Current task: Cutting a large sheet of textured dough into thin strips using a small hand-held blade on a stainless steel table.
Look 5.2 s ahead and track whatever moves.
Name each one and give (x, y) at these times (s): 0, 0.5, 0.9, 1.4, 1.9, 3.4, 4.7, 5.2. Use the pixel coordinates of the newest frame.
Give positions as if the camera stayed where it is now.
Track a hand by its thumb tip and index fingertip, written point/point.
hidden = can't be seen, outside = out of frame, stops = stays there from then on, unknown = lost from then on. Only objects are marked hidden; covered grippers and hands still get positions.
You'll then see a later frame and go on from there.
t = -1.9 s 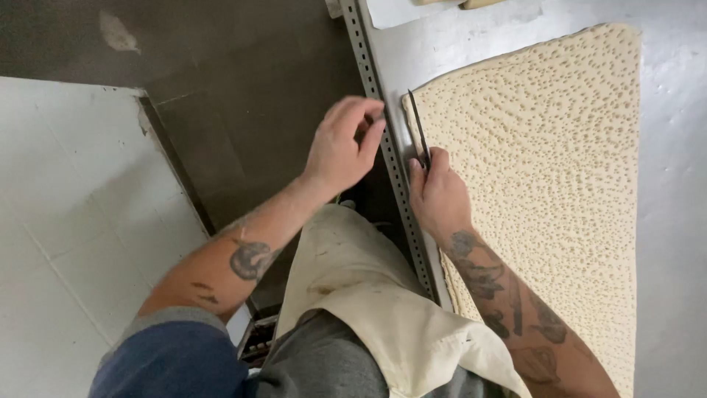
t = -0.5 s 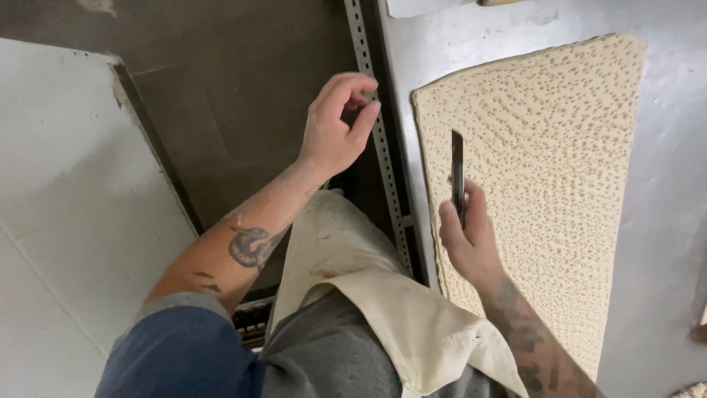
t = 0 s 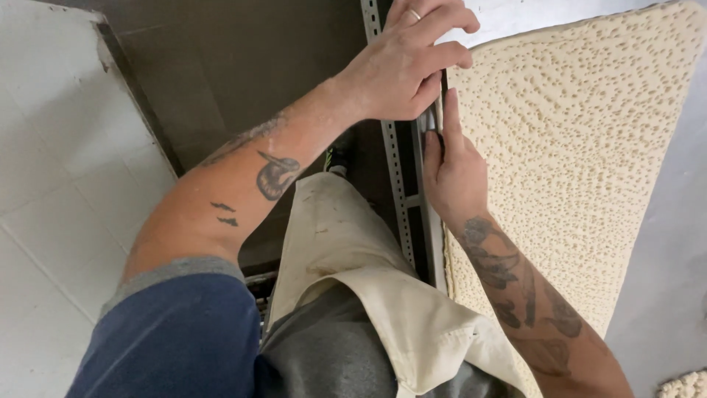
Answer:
black utility knife: (443, 111) (451, 123) (457, 174) (461, 210) (461, 246) (456, 328) (459, 366) (460, 380)
left hand: (438, 60)/(461, 67) (436, 67)/(457, 72) (435, 103)/(448, 102) (459, 158)/(461, 144) (458, 217)/(458, 209) (455, 319)/(470, 322) (463, 364)/(475, 363) (465, 372)/(477, 373)
right hand: (433, 138)/(455, 95) (441, 164)/(461, 120) (449, 209)/(466, 171) (453, 241)/(470, 206) (453, 274)/(469, 244) (448, 338)/(464, 317) (455, 379)/(467, 360) (455, 394)/(467, 376)

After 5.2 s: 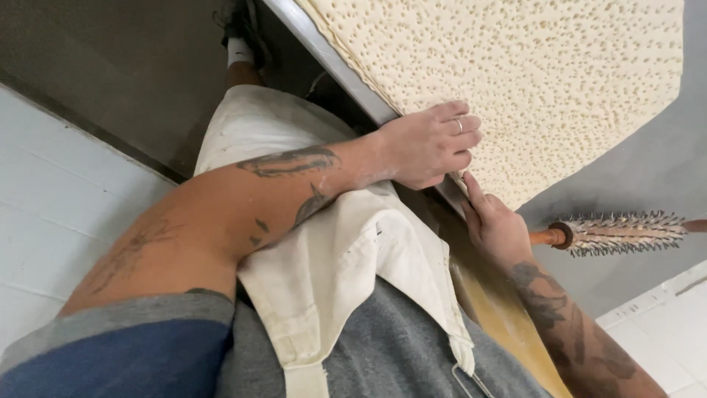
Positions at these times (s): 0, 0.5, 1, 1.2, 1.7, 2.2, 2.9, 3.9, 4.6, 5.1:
black utility knife: (462, 188) (476, 209) (489, 231) (494, 240) (502, 247) (506, 249) (578, 235) (609, 209) (632, 172) (545, 7)
thin dough strip: hidden hidden hidden hidden hidden hidden (467, 202) (489, 189) outside hidden
left hand: (445, 165)/(459, 154) (453, 183)/(470, 175) (474, 207)/(493, 204) (471, 206)/(491, 202) (485, 226)/(501, 223) (487, 231)/(497, 222) (488, 233)/(485, 233) (487, 213)/(503, 209) outside unknown
right hand: (465, 208)/(466, 176) (480, 231)/(481, 200) (490, 248)/(490, 215) (497, 258)/(499, 225) (507, 270)/(506, 235) (517, 278)/(513, 246) (570, 257)/(585, 228) (595, 230)/(605, 198) (610, 197)/(638, 168) (518, 53)/outside

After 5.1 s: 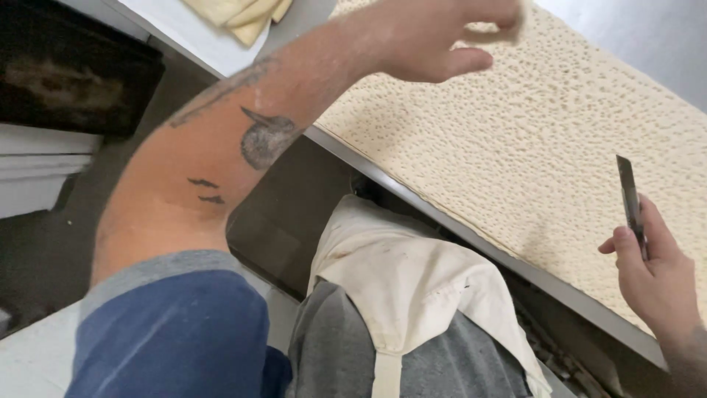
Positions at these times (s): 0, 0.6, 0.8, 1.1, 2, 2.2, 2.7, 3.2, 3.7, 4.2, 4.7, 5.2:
black utility knife: (631, 205) (620, 265) (628, 290) (628, 331) (661, 379) (649, 365) (572, 286) (511, 278) (490, 300) (674, 343) outside outside
thin dough strip: (519, 20) (354, 35) (354, 35) (354, 35) (354, 35) (354, 35) (368, 20) (370, 13) outside outside outside hidden
long thin dough strip: (425, 199) (425, 199) (388, 196) (411, 188) (500, 29) outside (408, 18) (400, 38) outside outside stops
left hand: (489, 62)/(506, 41) (306, 118)/(289, 110) (299, 114)/(282, 117) (367, 158)/(354, 146) (532, 40)/(557, 9) outside (379, 35)/outside (372, 8)/outside outside (555, 217)/(571, 207) outside outside
right hand: (624, 231)/(630, 191) (596, 278)/(609, 257) (605, 301)/(621, 282) (605, 339)/(609, 328) (634, 385)/(641, 371) (627, 371)/(604, 366) (546, 296)/(540, 293) (492, 280)/(494, 275) (470, 309)/(461, 294) (655, 335)/(650, 333) outside outside

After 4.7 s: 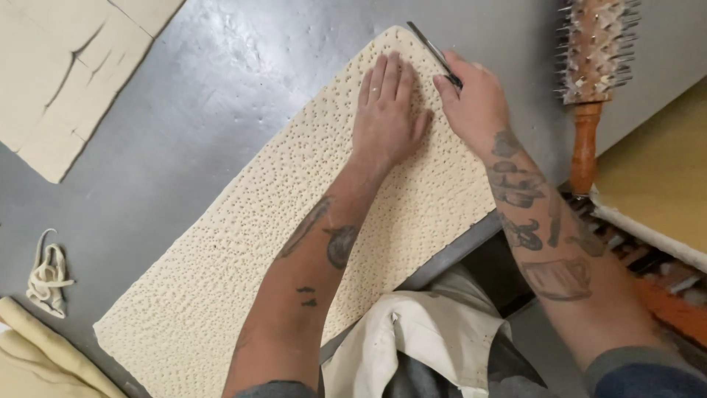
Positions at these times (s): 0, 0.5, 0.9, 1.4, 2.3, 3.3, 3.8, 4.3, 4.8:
black utility knife: (439, 59) (429, 45) (443, 63) (474, 109) (530, 176) (563, 204) (522, 225) (382, 305) outside
short thin dough strip: hidden hidden (299, 137) (299, 137) hidden (458, 173) outside outside hidden
left hand: (431, 112)/(408, 64) (436, 96)/(408, 43) (437, 94)/(410, 44) (469, 105)/(449, 53) (503, 157)/(505, 107) (491, 104)/(492, 88) (259, 214)/(247, 200) (26, 391)/(20, 383) outside
right hand: (439, 77)/(447, 53) (431, 62)/(428, 41) (450, 85)/(437, 73) (475, 129)/(468, 111) (526, 192)/(542, 174) (551, 232)/(549, 217) (514, 244)/(512, 243) (380, 321)/(381, 308) outside

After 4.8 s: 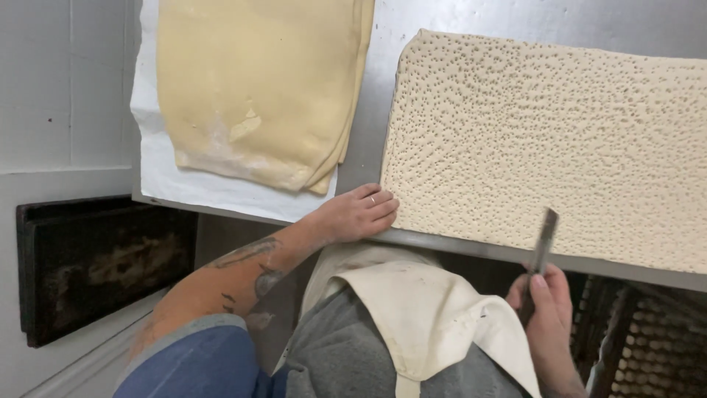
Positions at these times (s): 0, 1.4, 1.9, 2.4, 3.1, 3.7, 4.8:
black utility knife: (540, 256) (394, 101) (383, 132) (380, 158) (384, 192) (387, 196) (390, 293)
tapered dough strip: (388, 138) (388, 138) (388, 138) (388, 138) (388, 138) (388, 138) (389, 111)
right hand: (534, 274)/(526, 263) (388, 102)/(401, 73) (378, 134)/(394, 101) (374, 167)/(391, 136) (377, 197)/(397, 171) (375, 210)/(399, 186) (375, 316)/(403, 288)

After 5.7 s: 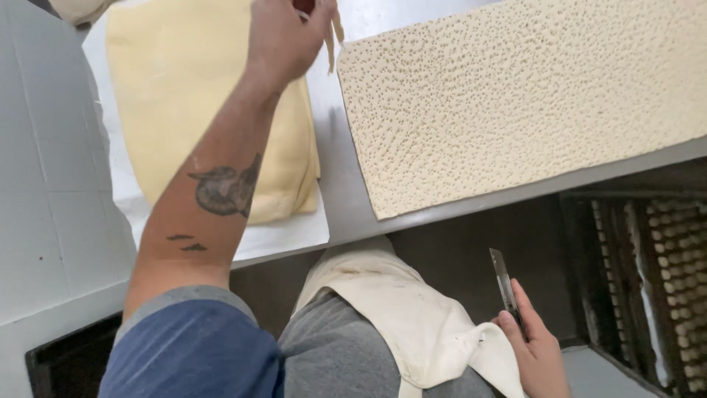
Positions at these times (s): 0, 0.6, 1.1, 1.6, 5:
black utility knife: (506, 290) (610, 197) (673, 16) (390, 21) outside
tapered dough strip: (334, 33) outside outside outside hidden
left hand: (329, 2)/(324, 21) (415, 118)/(385, 83) (458, 125)/(459, 106) (416, 55)/(373, 49) unknown
right hand: (505, 315)/(515, 283) (612, 212)/(592, 211) (673, 35)/(658, 41) (408, 24)/(423, 22) outside

